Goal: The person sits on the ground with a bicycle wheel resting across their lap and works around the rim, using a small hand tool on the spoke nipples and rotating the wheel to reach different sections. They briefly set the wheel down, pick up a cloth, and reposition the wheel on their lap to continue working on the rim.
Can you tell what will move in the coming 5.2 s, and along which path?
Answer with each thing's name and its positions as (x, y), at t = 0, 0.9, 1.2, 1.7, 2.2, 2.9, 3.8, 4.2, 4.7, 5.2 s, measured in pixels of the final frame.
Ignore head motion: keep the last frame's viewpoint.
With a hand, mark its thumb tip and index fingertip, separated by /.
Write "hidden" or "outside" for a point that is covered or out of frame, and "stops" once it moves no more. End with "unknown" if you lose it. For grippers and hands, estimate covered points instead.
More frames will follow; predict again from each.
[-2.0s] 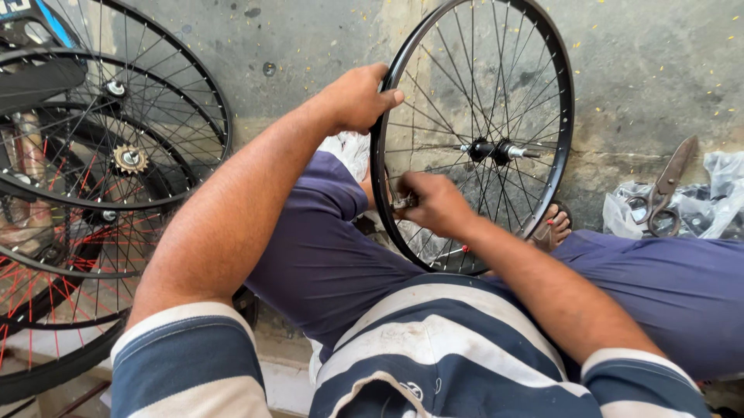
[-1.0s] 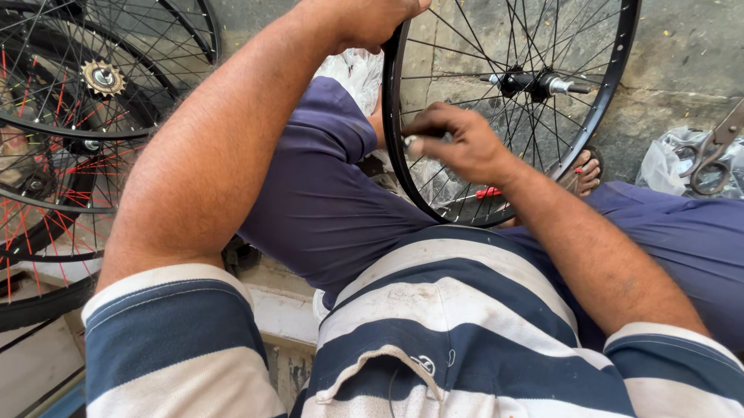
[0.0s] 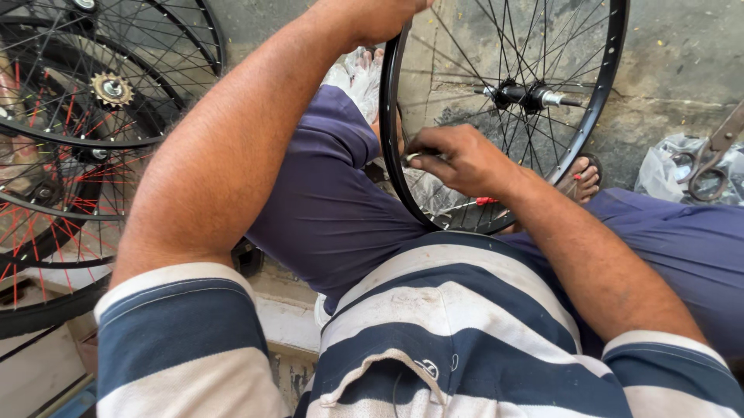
small round metal spoke wrench: (412, 159) (425, 128) (410, 129) (411, 130) (407, 128) (412, 130) (409, 133) (412, 125) (416, 113) (415, 115)
right hand: (416, 166)/(415, 152) (410, 144)/(415, 115) (408, 146)/(413, 122) (414, 144)/(416, 113) (401, 151)/(407, 129) (405, 142)/(407, 120) (413, 144)/(416, 127) (409, 135)/(411, 110) (414, 132)/(412, 103) (412, 124)/(410, 114)

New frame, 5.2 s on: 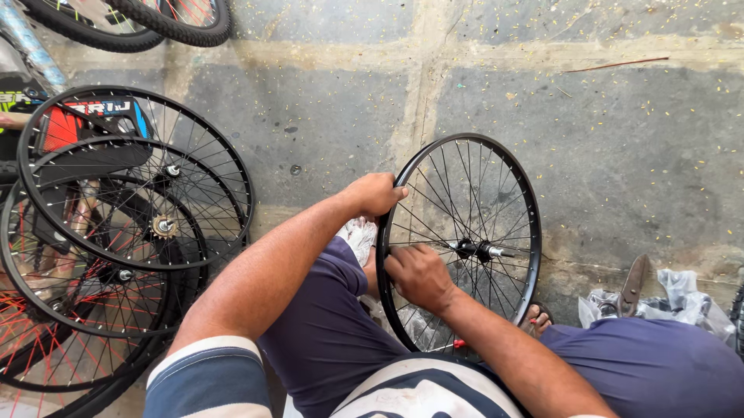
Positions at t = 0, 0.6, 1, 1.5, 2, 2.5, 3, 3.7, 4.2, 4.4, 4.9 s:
small round metal spoke wrench: (398, 268) (397, 269) (394, 278) (395, 283) (404, 294) (392, 266) (391, 261) (391, 256) (396, 254) (405, 264) (412, 283)
left hand: (405, 191)/(388, 199) (404, 191)/(387, 199) (407, 191)/(389, 196) (411, 179)/(395, 166) (393, 204)/(381, 213) (402, 195)/(389, 195) (408, 188)/(387, 193) (401, 180)/(384, 188) (406, 179)/(389, 192) (411, 173)/(393, 178) (401, 192)/(389, 192)
right hand: (395, 275)/(394, 266) (393, 276)/(397, 262) (399, 283)/(397, 270) (390, 301)/(382, 271) (409, 300)/(407, 288) (396, 269)/(395, 260) (393, 274)/(393, 266) (388, 265)/(385, 253) (391, 258)/(398, 250) (396, 273)/(396, 262) (413, 294)/(413, 279)

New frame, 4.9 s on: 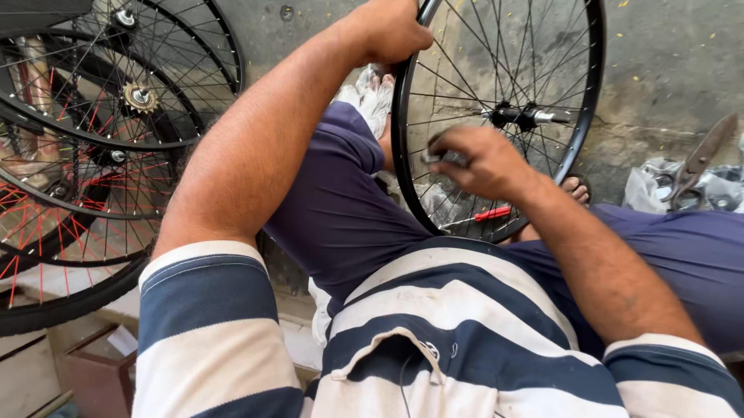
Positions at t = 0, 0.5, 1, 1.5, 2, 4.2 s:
small round metal spoke wrench: (432, 157) (411, 130) (415, 138) (416, 138) (417, 133) hidden
left hand: (423, 39)/(408, 40) (418, 48)/(405, 68) (421, 57)/(409, 68) (438, 13)/(409, 48) (431, 19)/(404, 52) (416, 98)/(382, 54)
right hand: (433, 168)/(435, 152) (415, 130)/(415, 121) (410, 150)/(410, 126) (417, 152)/(424, 135) (410, 155)/(410, 130) unknown

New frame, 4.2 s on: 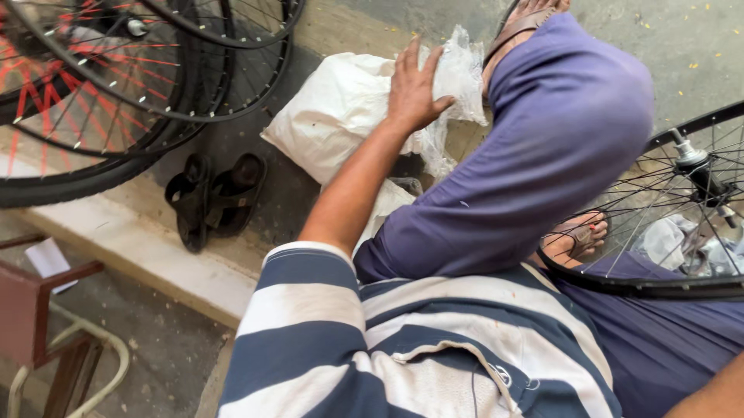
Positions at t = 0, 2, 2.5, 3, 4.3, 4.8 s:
white cloth sack: (349, 116) (330, 125) (385, 51) (431, 64) (425, 59) (411, 81)
left hand: (454, 93)/(438, 36) (380, 146)/(380, 142) (334, 40)/(330, 1) (399, 108)/(403, 88) (433, 104)/(438, 97) (446, 119)/(454, 99)

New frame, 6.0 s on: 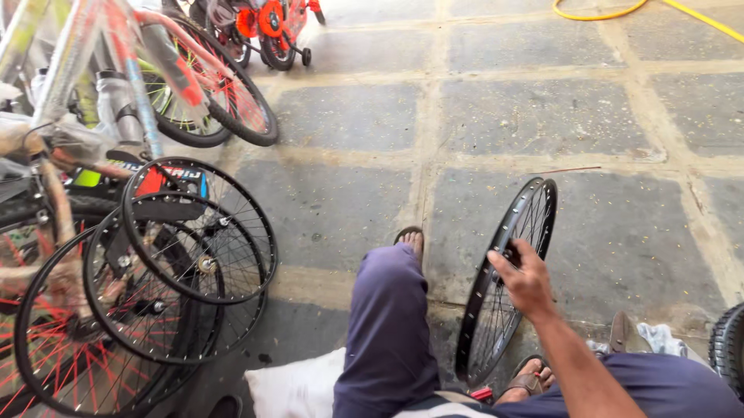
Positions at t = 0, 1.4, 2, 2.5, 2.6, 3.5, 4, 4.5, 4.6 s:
black spoked bicycle wheel: (509, 279) (467, 297) (469, 300) (465, 310) (466, 312) (461, 293) (455, 297) stops
small round metal spoke wrench: hidden (416, 320) (406, 326) (402, 315) (403, 316) (399, 303) (400, 310) stops
left hand: (329, 395)/(338, 367) (442, 230)/(433, 223) (436, 232)/(429, 221) (429, 238)/(416, 241) (425, 245)/(413, 252) (415, 253)/(400, 247) (421, 240)/(399, 248) (424, 244)/(405, 242) (425, 244)/(404, 241)
right hand: (494, 255)/(500, 253) (415, 328)/(417, 314) (403, 337)/(400, 317) (402, 323)/(401, 311) (409, 314)/(407, 310) (402, 305)/(397, 301) (388, 322)/(389, 303) (392, 322)/(396, 311) (389, 324)/(390, 307)

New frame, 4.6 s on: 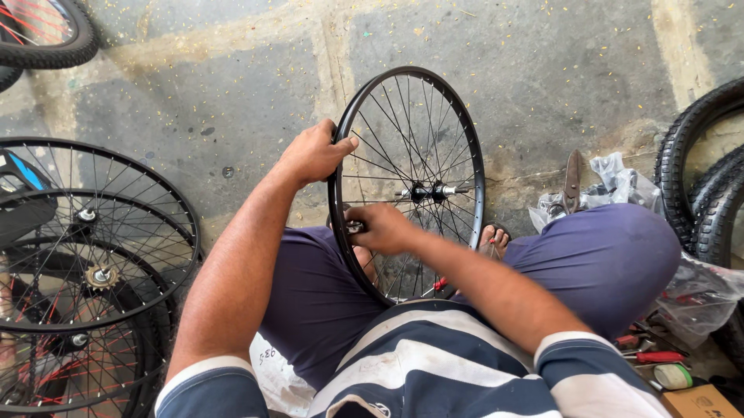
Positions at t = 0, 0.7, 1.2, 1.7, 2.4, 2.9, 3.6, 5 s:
left hand: (357, 140)/(333, 140) (357, 140)/(334, 144) (355, 141)/(333, 143) (350, 142)/(330, 142) (361, 138)/(345, 140) (355, 132)/(336, 143) (349, 125)/(336, 132) (350, 132)/(334, 158)
right hand: (347, 239)/(343, 220) (359, 227)/(356, 222) (356, 229)/(350, 222) (350, 237)/(342, 215) (358, 238)/(358, 219) (355, 249)/(362, 228) (353, 235)/(347, 222) (354, 232)/(356, 211)

